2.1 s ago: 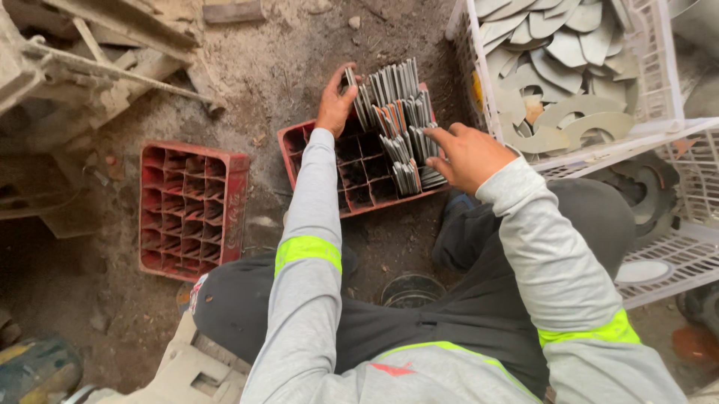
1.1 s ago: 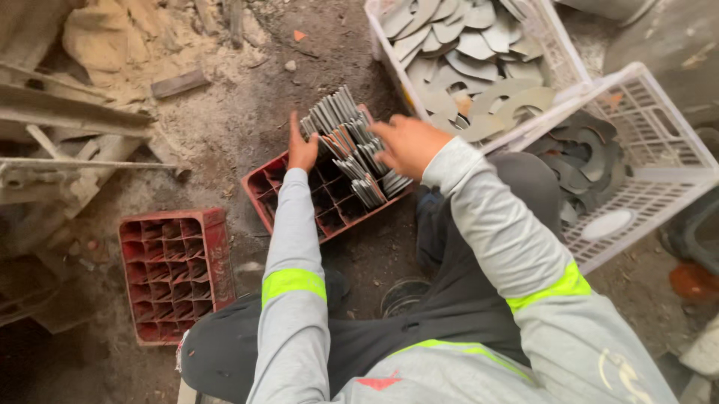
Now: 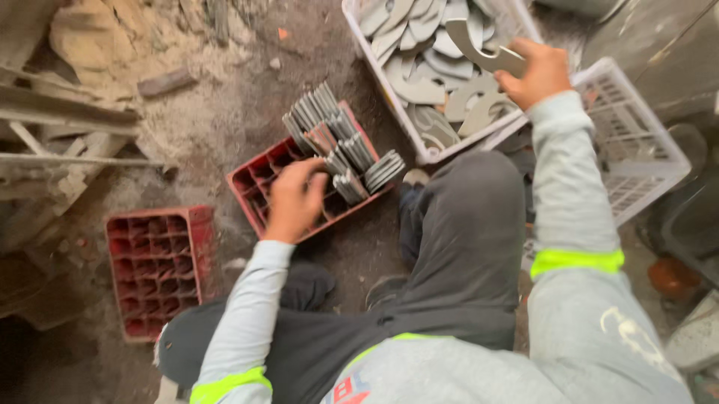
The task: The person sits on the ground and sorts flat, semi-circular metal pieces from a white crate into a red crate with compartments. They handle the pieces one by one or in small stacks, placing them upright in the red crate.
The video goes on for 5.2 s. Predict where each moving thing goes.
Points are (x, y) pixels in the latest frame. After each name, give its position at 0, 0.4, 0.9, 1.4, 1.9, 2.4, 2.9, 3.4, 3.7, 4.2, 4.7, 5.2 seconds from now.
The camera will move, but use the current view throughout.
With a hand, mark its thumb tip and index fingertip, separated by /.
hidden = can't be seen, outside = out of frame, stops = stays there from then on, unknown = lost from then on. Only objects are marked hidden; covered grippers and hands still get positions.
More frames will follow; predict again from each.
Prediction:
grey curved metal plates: (477, 53) (685, 42) (411, 126) (295, 198) (271, 197) (275, 201) (317, 141) (619, 35) (579, 35) (479, 65) (328, 150) (295, 182)
beige curved metal plate: (433, 126) (443, 132) (370, 144) (288, 204) (265, 205) hidden hidden hidden hidden hidden hidden hidden
grey curved metal plate: (485, 109) (485, 109) (485, 109) (485, 109) (485, 109) (485, 109) (485, 109) (485, 109) (485, 114) (468, 103) (330, 166) (285, 195)
left hand: (322, 177)/(321, 162) (437, 133)/(444, 127) (331, 126)/(339, 117) (268, 184)/(283, 169) (239, 190)/(252, 159) (250, 189)/(261, 168) (292, 140)/(296, 122) (447, 94)/(424, 71) (477, 127)/(465, 116) (454, 94)/(451, 88) (286, 147)/(287, 125) (241, 185)/(241, 172)
right hand: (496, 72)/(506, 48) (683, 106)/(666, 109) (420, 116)/(422, 111) (303, 215)/(283, 185) (305, 231)/(276, 207) (305, 238)/(281, 206) (351, 164)/(340, 134) (624, 58)/(609, 51) (594, 54)/(579, 54) (507, 72)/(506, 69) (353, 159)/(347, 139) (329, 176)/(320, 167)

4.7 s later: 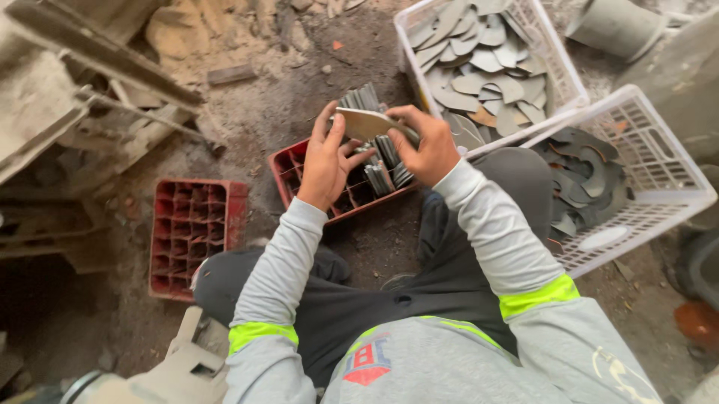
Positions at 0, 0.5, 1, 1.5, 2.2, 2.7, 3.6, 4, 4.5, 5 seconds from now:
grey curved metal plates: (373, 125) (314, 159) (311, 151) (294, 161) (351, 147) (367, 153) (341, 170) (297, 179) (291, 184) (299, 168)
grey curved metal plate: (376, 126) (336, 148) (343, 125) (316, 161) hidden hidden hidden hidden hidden hidden
dark curved metal plate: hidden hidden hidden hidden hidden (566, 173) (529, 85) (352, 146) (339, 163) (329, 173)
left hand: (337, 118)/(340, 103) (292, 147)/(293, 138) (291, 149)/(293, 141) (297, 150)/(308, 134) (294, 153)/(302, 134) (284, 155)/(287, 140) (315, 153)/(318, 154) (304, 156)/(307, 145) (300, 161)/(301, 139) (305, 157)/(307, 143)
right hand: (395, 131)/(393, 111) (370, 147)/(363, 138) (372, 136)/(367, 120) (333, 205)/(318, 166) (358, 205)/(340, 170) (537, 168)/(566, 159) (536, 112)/(538, 113) (358, 164)/(350, 147) (357, 171)/(341, 150) (343, 185)/(327, 162)

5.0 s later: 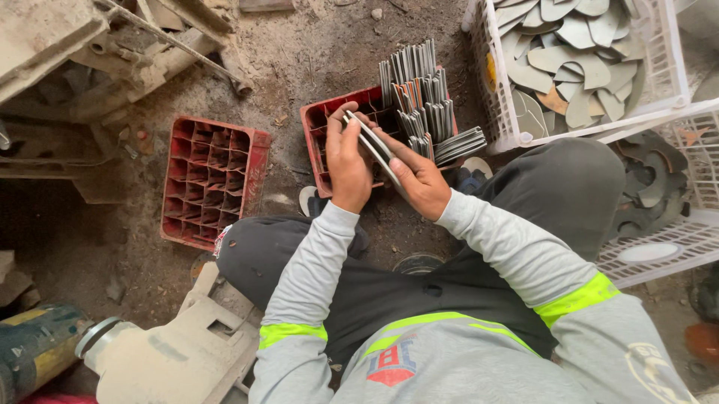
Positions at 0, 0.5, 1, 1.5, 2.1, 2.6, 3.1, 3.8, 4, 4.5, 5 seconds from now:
grey curved metal plates: (372, 146) (377, 136) (381, 139) (379, 136) (357, 105) (375, 85) (383, 88) (387, 83) stops
pair of grey curved metal plates: hidden hidden hidden hidden hidden hidden hidden hidden hidden (574, 59) (516, 64)
left hand: (353, 121)/(356, 104) (362, 117)/(351, 95) (370, 123)/(374, 105) (353, 107)/(362, 93) (345, 80)/(345, 62) (374, 64)/(374, 50) (388, 80)/(383, 61) (348, 80)/(342, 60) (311, 94)/(318, 74) (355, 140)/(354, 122) (365, 145)/(363, 127)
right hand: (393, 161)/(379, 131) (393, 166)/(383, 127) (392, 173)/(383, 129) (397, 181)/(384, 124) (415, 137)/(426, 79) (454, 110)/(463, 70) (435, 130)/(433, 96) (499, 107)/(502, 76) (625, 35)/(621, 33) (578, 69)/(613, 49) (504, 95)/(518, 69)

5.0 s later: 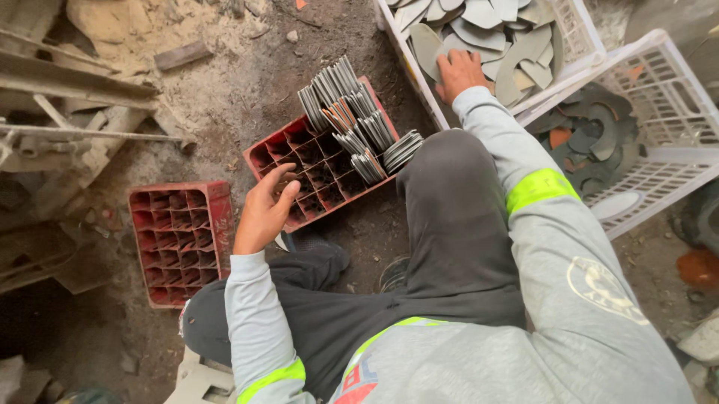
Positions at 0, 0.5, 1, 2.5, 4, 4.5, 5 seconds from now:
pair of grey curved metal plates: (433, 50) (378, 130) (326, 116) (270, 202) (311, 195) (307, 177) (289, 191)
dark curved metal plate: hidden hidden hidden hidden (316, 159) (312, 173) (295, 188)
left hand: (296, 183)/(291, 165) (339, 175)/(326, 142) (324, 182)/(313, 151) (223, 182)/(226, 157) (282, 164)/(291, 152) (287, 167)/(296, 150) (262, 163)/(269, 148)
right hand: (431, 83)/(436, 55) (414, 137)/(409, 128) (361, 121)/(342, 121) (590, 121)/(599, 101) (328, 169)/(321, 156) (327, 191)/(312, 160) (311, 220)/(288, 191)

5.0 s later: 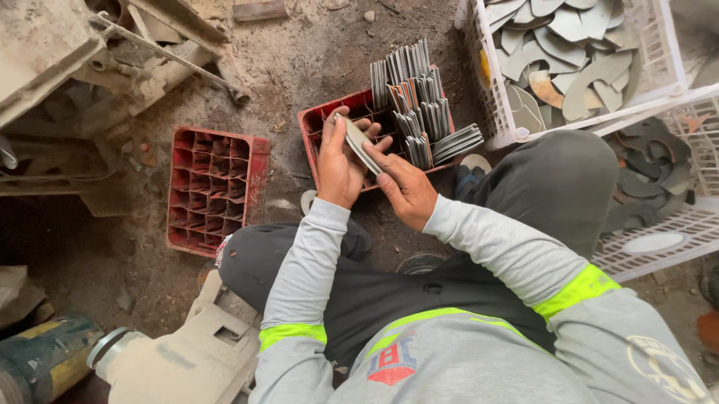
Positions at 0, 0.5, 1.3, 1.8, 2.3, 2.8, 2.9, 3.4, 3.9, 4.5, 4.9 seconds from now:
pair of grey curved metal plates: (362, 146) (358, 128) (361, 82) (370, 88) (368, 88) (371, 82) stops
pair of grey curved metal plates: hidden hidden hidden hidden hidden hidden hidden (602, 76) (559, 61) (569, 46) (449, 51)
left hand: (335, 119)/(344, 106) (335, 111)/(341, 86) (362, 64)/(357, 44) (371, 79)/(365, 56) (379, 81)/(363, 51) (319, 113)/(318, 92) (317, 128)/(316, 106) (385, 171)/(383, 147) (390, 176)/(388, 143) (388, 157)/(387, 131) (405, 136)/(405, 108)
right hand: (378, 177)/(365, 143) (380, 171)/(365, 132) (425, 114)/(419, 98) (419, 122)/(415, 99) (411, 152)/(413, 125) (546, 102)/(549, 81) (606, 97)/(607, 84) (555, 89)/(601, 66) (563, 74)/(589, 58) (575, 57)/(597, 38) (463, 69)/(461, 63)

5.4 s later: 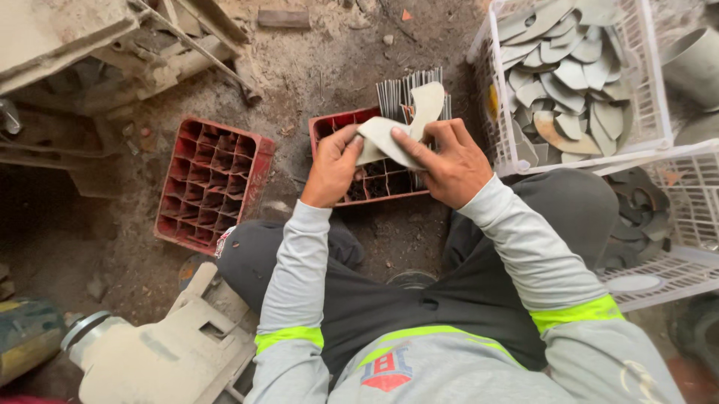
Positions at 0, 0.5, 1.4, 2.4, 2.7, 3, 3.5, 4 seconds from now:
pair of grey curved metal plates: (399, 132) (404, 142) (393, 140) (368, 157) (362, 162) (361, 185) (373, 172) (342, 131)
dark curved metal plate: hidden hidden hidden hidden hidden (599, 228) (672, 194) (374, 155)
left hand: (362, 140)/(377, 134) (351, 126)/(374, 129) (361, 128)/(376, 125) (357, 137)/(363, 117) (368, 158)/(372, 141) (374, 162)/(377, 142) (368, 147)/(363, 144) (350, 126)/(352, 125)
right hand: (422, 161)/(395, 128) (414, 159)/(402, 141) (404, 164)/(399, 132) (429, 170)/(431, 129) (632, 168)/(634, 182) (568, 220)/(599, 228) (677, 201)/(665, 204) (391, 157)/(391, 151)

